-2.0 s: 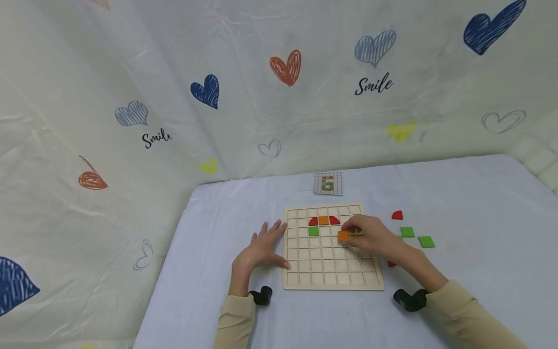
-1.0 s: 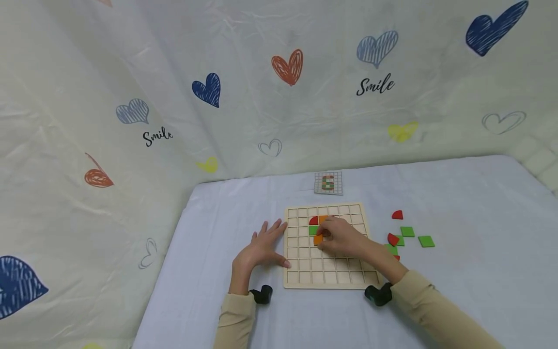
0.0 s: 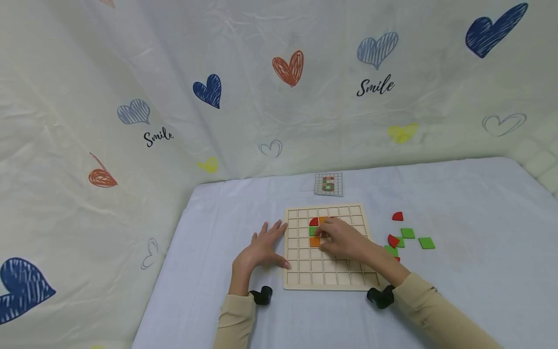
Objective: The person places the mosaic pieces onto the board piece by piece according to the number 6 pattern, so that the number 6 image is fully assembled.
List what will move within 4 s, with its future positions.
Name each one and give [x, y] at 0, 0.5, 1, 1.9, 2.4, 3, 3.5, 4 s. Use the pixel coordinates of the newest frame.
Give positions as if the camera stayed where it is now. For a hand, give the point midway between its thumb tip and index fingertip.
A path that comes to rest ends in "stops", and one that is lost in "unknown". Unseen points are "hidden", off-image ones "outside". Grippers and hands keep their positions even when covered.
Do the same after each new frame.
right hand: [327, 244] [348, 242] [370, 241] [400, 241] [412, 237] [413, 236] [409, 234] [402, 232]

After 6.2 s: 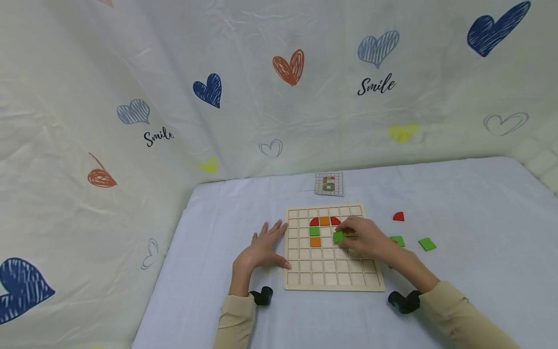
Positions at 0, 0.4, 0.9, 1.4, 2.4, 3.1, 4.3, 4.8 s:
green square tile: [338, 237] [331, 239] stops
red quarter-circle tile: hidden hidden hidden hidden hidden [390, 242] [384, 239] [380, 238]
right hand: [345, 240] [337, 241] [333, 243] [334, 244] [374, 239] [396, 246] [393, 242] [385, 242]

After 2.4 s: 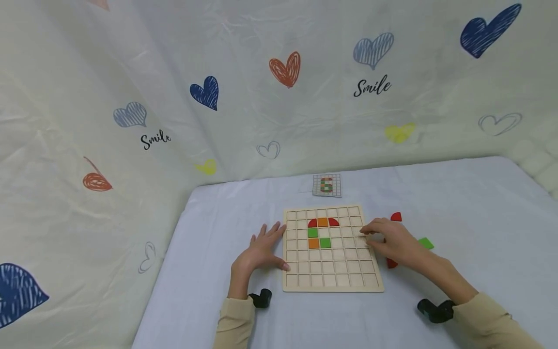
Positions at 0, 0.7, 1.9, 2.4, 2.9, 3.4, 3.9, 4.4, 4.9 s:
red quarter-circle tile: hidden [388, 242] [382, 239] [377, 238] [368, 237] [349, 237] [339, 241] stops
right hand: [372, 240] [394, 246] [391, 242] [383, 242] [372, 240] [354, 239] [343, 239] stops

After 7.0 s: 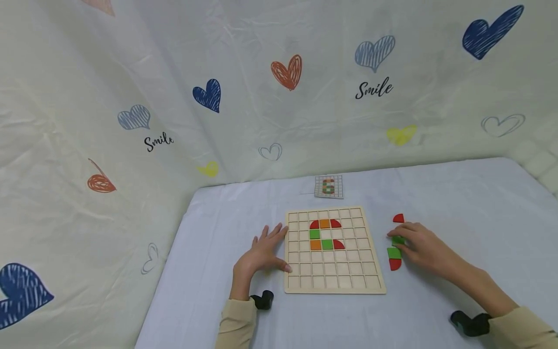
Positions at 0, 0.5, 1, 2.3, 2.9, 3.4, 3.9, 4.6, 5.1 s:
green square tile: [398, 240] [397, 240] [389, 238] [351, 250] [340, 255] stops
right hand: [401, 244] [400, 244] [394, 241] [358, 252] [347, 256] [347, 256] [347, 257] [359, 254] [375, 256]

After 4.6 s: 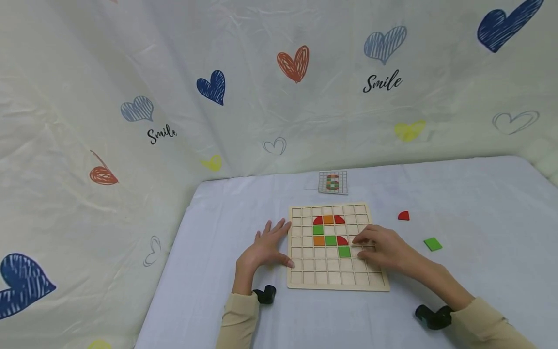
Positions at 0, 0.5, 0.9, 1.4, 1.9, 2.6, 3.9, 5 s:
red quarter-circle tile: [404, 216] [404, 216] [404, 216] [404, 216] [403, 215] [404, 220] [387, 235] [355, 257]
right hand: [363, 252] [380, 254] [393, 253] [408, 236] [414, 220] [413, 225] [393, 236] [363, 257]

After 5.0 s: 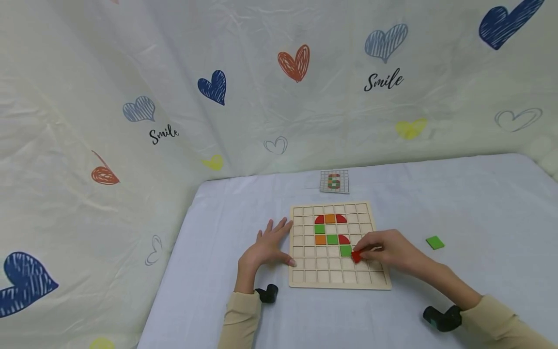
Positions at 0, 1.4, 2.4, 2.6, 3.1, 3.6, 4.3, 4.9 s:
red quarter-circle tile: [357, 256] [346, 263] stops
right hand: [365, 256] [355, 265] [375, 260] [382, 258] [397, 255] [404, 253] [401, 251] [396, 249]

